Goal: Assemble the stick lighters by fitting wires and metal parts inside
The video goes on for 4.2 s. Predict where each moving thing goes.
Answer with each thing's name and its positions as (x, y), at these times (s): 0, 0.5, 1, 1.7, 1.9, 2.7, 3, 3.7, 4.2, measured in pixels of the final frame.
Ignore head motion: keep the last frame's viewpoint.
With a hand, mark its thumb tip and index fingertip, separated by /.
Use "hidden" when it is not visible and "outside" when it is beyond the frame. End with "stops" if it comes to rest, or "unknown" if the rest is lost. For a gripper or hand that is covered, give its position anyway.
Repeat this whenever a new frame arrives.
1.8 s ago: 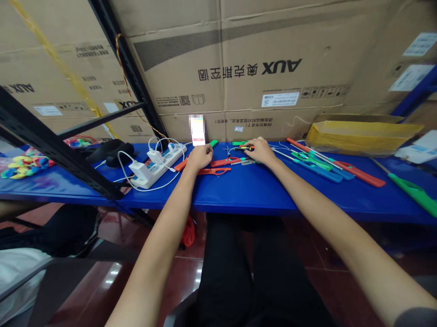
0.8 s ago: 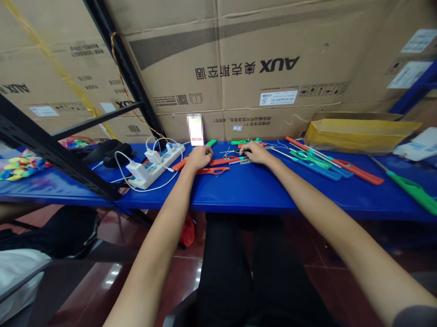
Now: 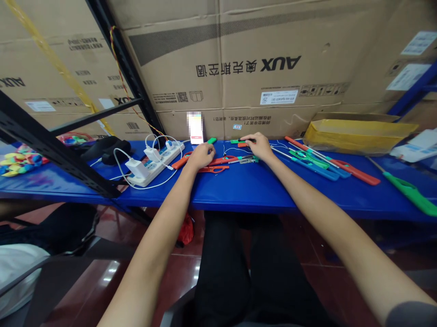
black and yellow screwdriver: (249, 140) (249, 138) (248, 137) (249, 137) (248, 137) (250, 135) (246, 137) (243, 134) (227, 151)
right hand: (246, 140)/(240, 139) (245, 136)/(240, 137) (242, 138)/(241, 137) (246, 138)/(250, 133) (245, 138)/(248, 135) (248, 137)/(250, 134) (243, 139)/(246, 136) (242, 138)/(240, 134) (230, 151)/(223, 150)

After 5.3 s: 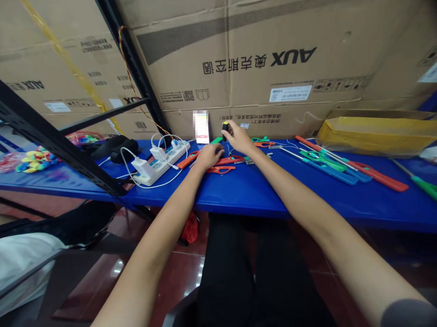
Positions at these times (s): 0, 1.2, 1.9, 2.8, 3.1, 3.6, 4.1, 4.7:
black and yellow screwdriver: (227, 128) (230, 142) (225, 145) (226, 146) (240, 148) stops
left hand: (221, 152)/(224, 152) (211, 155)/(214, 154) (213, 154)/(214, 155) (214, 153)/(216, 153) (218, 154)/(220, 155) (218, 151)/(221, 152) (235, 162)/(231, 161) (233, 159)/(233, 159)
right hand: (222, 133)/(219, 126) (237, 144)/(234, 146) (231, 152)/(231, 153) (236, 148)/(233, 148) (236, 147)/(233, 146) (238, 147)/(233, 146) (237, 144)/(233, 145) (256, 144)/(255, 141)

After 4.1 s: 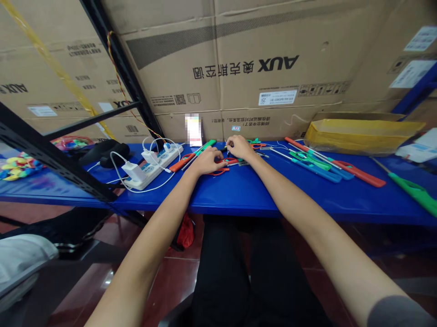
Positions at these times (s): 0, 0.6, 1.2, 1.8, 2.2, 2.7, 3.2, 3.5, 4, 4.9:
red lighter shell half: (255, 146) (245, 147) (244, 146) (246, 129) (247, 124) (228, 137) (225, 143) (229, 146) (227, 141) (228, 145)
left hand: (228, 164)/(224, 163) (225, 160)/(226, 161) (225, 160)/(224, 160) (223, 157)/(223, 158) (223, 155)/(222, 154) (217, 147)/(217, 151) (213, 142)/(215, 146) (216, 143)/(218, 147) (211, 140)/(211, 137) (213, 144)/(211, 146)
right hand: (229, 146)/(225, 147) (249, 145)/(247, 143) (246, 146)/(244, 146) (246, 127)/(244, 128) (247, 121)/(245, 121) (227, 138)/(228, 138) (227, 143)/(226, 144) (224, 135)/(221, 149) (227, 134)/(225, 144) (226, 145)/(224, 146)

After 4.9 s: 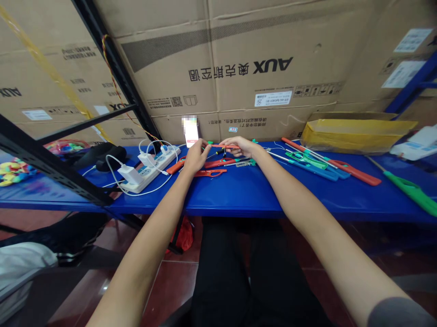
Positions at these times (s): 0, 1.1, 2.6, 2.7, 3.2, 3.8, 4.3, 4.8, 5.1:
red lighter shell half: (224, 146) (217, 148) (216, 151) (216, 151) (219, 153) (220, 153) (220, 153) (226, 149) (226, 149)
metal tube with green connector and wires: hidden hidden hidden hidden hidden (268, 152) (268, 152) (275, 147) (265, 144)
left hand: (210, 146)/(208, 147) (208, 149)/(209, 150) (206, 152)/(206, 153) (205, 152)/(205, 153) (205, 154)/(206, 154) (206, 153)/(207, 154) (207, 153)/(209, 154) (225, 145)/(227, 147) (223, 148)/(224, 149)
right hand: (223, 147)/(220, 147) (225, 150)/(224, 147) (242, 142)/(236, 143) (240, 145)/(236, 143) (249, 142)/(241, 138) (260, 140)/(251, 136) (263, 140)/(252, 136) (264, 145)/(262, 144) (259, 141)/(254, 141)

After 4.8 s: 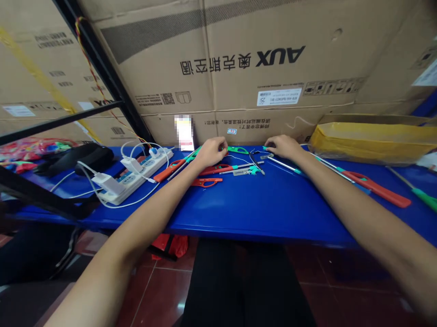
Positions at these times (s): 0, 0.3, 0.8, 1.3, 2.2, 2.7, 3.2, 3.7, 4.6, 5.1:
metal tube with green connector and wires: (279, 153) (268, 150) (250, 155) (248, 154) (250, 151) (249, 152) (251, 151) stops
left hand: (222, 150)/(224, 152) (219, 154)/(221, 155) (233, 156)/(234, 158) (233, 154)/(231, 159) (232, 154)/(233, 153) (231, 153)/(231, 154) stops
right hand: (266, 149)/(264, 148) (261, 146)/(255, 145) (241, 155)/(235, 155) (239, 156)/(234, 154) (237, 153)/(240, 160) (236, 150)/(240, 161) (240, 152)/(243, 160) (239, 153)/(240, 159) stops

